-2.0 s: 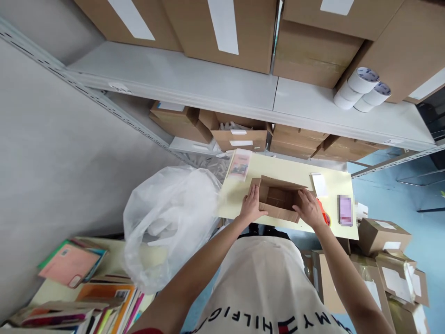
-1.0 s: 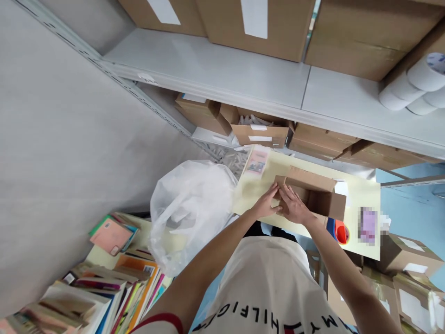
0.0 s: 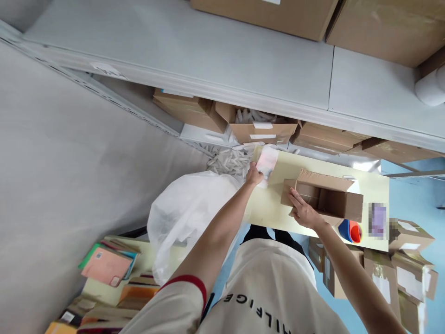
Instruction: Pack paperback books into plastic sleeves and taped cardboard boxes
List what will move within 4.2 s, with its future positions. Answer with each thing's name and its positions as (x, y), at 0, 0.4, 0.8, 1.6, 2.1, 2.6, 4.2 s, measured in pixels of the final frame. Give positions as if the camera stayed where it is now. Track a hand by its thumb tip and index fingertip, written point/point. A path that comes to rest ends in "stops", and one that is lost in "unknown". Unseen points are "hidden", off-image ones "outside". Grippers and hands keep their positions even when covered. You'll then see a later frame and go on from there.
small cardboard box: (322, 199) (320, 199) (320, 203) (313, 197) (315, 195) (311, 196) (308, 204)
pink book in plastic sleeve: (266, 163) (271, 171) (324, 188) (317, 199) (314, 198) (314, 198) hidden
orange and blue tape dispenser: (350, 231) (350, 231) (350, 231) (350, 231) (350, 231) (350, 231) (349, 220)
left hand: (259, 175)/(256, 164) (253, 176)/(256, 165) (306, 184)/(311, 175) (309, 193)/(313, 187) (279, 198)/(271, 182) (286, 206)/(286, 201) (297, 216)/(303, 197)
right hand: (294, 211)/(286, 193) (292, 210)/(286, 192) (338, 214)/(349, 200) (338, 213)/(343, 197) (336, 219)/(337, 199) (330, 217)/(324, 207) (347, 222)/(346, 224)

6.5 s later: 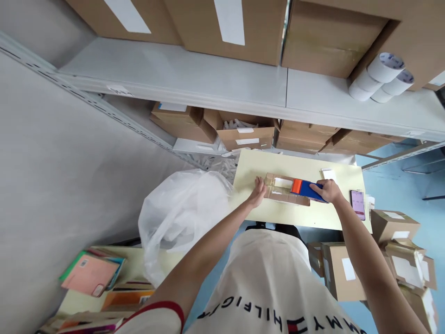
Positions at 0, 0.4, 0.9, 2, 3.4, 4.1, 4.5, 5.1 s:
small cardboard box: (286, 190) (288, 191) (287, 191) (287, 189) (274, 193) (273, 193) (276, 191) (276, 189)
orange and blue tape dispenser: (308, 190) (310, 189) (324, 193) (334, 202) (334, 207) stops
left hand: (277, 192)/(267, 174) (282, 204)/(283, 174) (294, 207)/(294, 178) (309, 199)/(307, 180) (258, 192)/(254, 186) (257, 193)/(253, 183) (271, 187)/(271, 176) (338, 196)/(334, 196)
right hand: (310, 185)/(319, 194) (310, 184)/(318, 192) (324, 189)/(330, 196) (335, 208)/(333, 205) (291, 203)/(293, 197) (290, 203)/(293, 195) (319, 209)/(324, 202) (333, 216)/(331, 221)

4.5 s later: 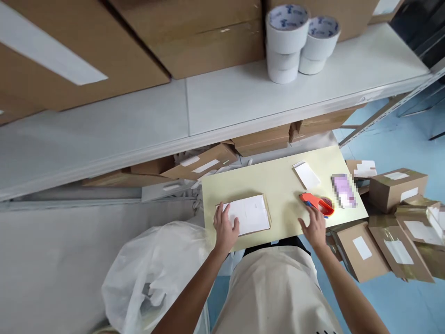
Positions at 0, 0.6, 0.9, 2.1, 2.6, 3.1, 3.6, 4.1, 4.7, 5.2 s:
small cardboard box: (245, 215) (243, 215) (243, 215) (252, 218) (248, 217) (258, 202) (257, 201) (256, 197) (250, 193) (253, 198)
orange and blue tape dispenser: (317, 204) (309, 218) (299, 239) (282, 245) (280, 244) (281, 195) (284, 214) (287, 208) (287, 210) (278, 195)
left hand: (236, 216)/(231, 204) (305, 210)/(305, 204) (297, 226)/(295, 222) (267, 207)/(269, 206) (262, 227)/(263, 215) (268, 189)/(263, 176) (267, 186)/(259, 178) (245, 182)/(235, 176) (266, 191)/(263, 174) (255, 188)/(238, 175)
right hand: (299, 217)/(304, 206) (311, 229)/(312, 230) (301, 251)/(300, 249) (284, 239)/(277, 253) (283, 235)/(274, 244) (283, 196)/(281, 181) (289, 222)/(281, 202) (290, 215)/(289, 195) (290, 221)/(288, 200) (282, 201)/(280, 187)

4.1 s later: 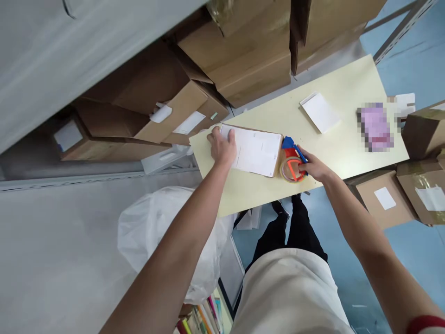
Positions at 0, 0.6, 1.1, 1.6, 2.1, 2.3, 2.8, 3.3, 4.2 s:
small cardboard box: (252, 151) (240, 144) (247, 151) (245, 151) (244, 151) (236, 145) (234, 145) (223, 147) (157, 171)
orange and blue tape dispenser: (293, 161) (293, 163) (280, 145) (283, 154) (288, 161) (281, 138) (292, 177) (275, 151) hidden
left hand: (232, 131)/(219, 126) (262, 141)/(256, 118) (247, 138)/(221, 123) (254, 128)/(246, 112) (246, 141)/(221, 123) (258, 149)/(241, 121) (261, 144)/(245, 118) (224, 154)/(215, 139) unknown
right hand: (297, 169)/(294, 146) (297, 175)/(294, 151) (285, 151)/(281, 135) (289, 163)/(283, 144) (290, 168)/(288, 151) (282, 143)/(278, 130) (296, 182)/(282, 165) unknown

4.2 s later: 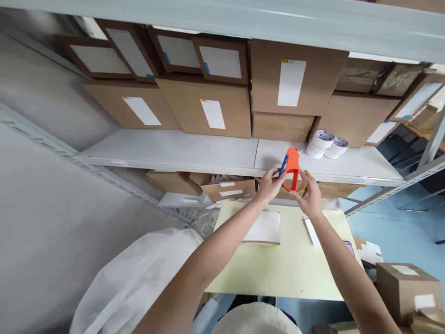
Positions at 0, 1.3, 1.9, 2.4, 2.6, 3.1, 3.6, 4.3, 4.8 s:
small cardboard box: (261, 227) (270, 241) (274, 247) stops
orange and blue tape dispenser: (291, 170) (292, 156) stops
white adhesive label: (313, 232) (313, 232) (313, 232) (313, 232) (318, 229) (321, 233) (325, 223) (303, 211) (310, 214)
left hand: (288, 173)/(284, 172) (250, 243)/(249, 235) (258, 241)/(255, 237) (311, 249)/(306, 234) (321, 245)/(317, 238) (315, 235)/(313, 238) (320, 224)/(319, 227) (318, 219)/(318, 226) (312, 209)/(311, 213)
right hand: (290, 191)/(299, 174) (290, 246)/(291, 239) (293, 245)/(295, 237) (325, 244)/(316, 232) (324, 243)/(315, 234) (326, 244)/(323, 249) (324, 232)/(322, 223) (314, 223)/(313, 228) (318, 228)/(315, 217)

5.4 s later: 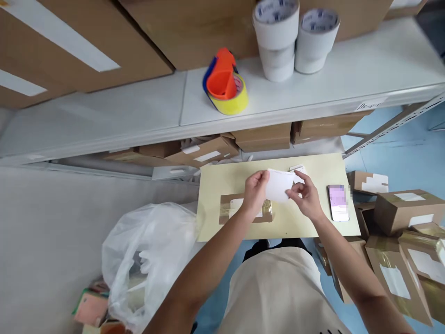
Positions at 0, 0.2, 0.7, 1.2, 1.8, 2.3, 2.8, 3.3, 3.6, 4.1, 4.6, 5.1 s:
white adhesive label: (280, 186) (268, 208) (173, 310) outside (186, 308) (211, 279) (209, 216) (196, 228) (168, 234) (179, 254) (227, 242) (241, 213)
white label backing paper: hidden hidden hidden hidden hidden (164, 285) (114, 256) (132, 172) hidden hidden hidden hidden
left hand: (269, 171)/(272, 179) (258, 222)/(258, 217) (180, 304)/(200, 282) (168, 332)/(196, 301) (216, 310)/(229, 302) (202, 276)/(208, 275) (128, 239)/(131, 244) unknown
right hand: (288, 191)/(295, 171) (284, 206)/(294, 191) (204, 293)/(194, 289) (197, 318)/(188, 314) (225, 303)/(230, 291) (233, 262)/(241, 258) (235, 222)/(245, 221) (222, 241)/(234, 237) (198, 245)/(210, 245) (203, 257)/(208, 241) (249, 236)/(252, 231) (256, 210)/(258, 207)

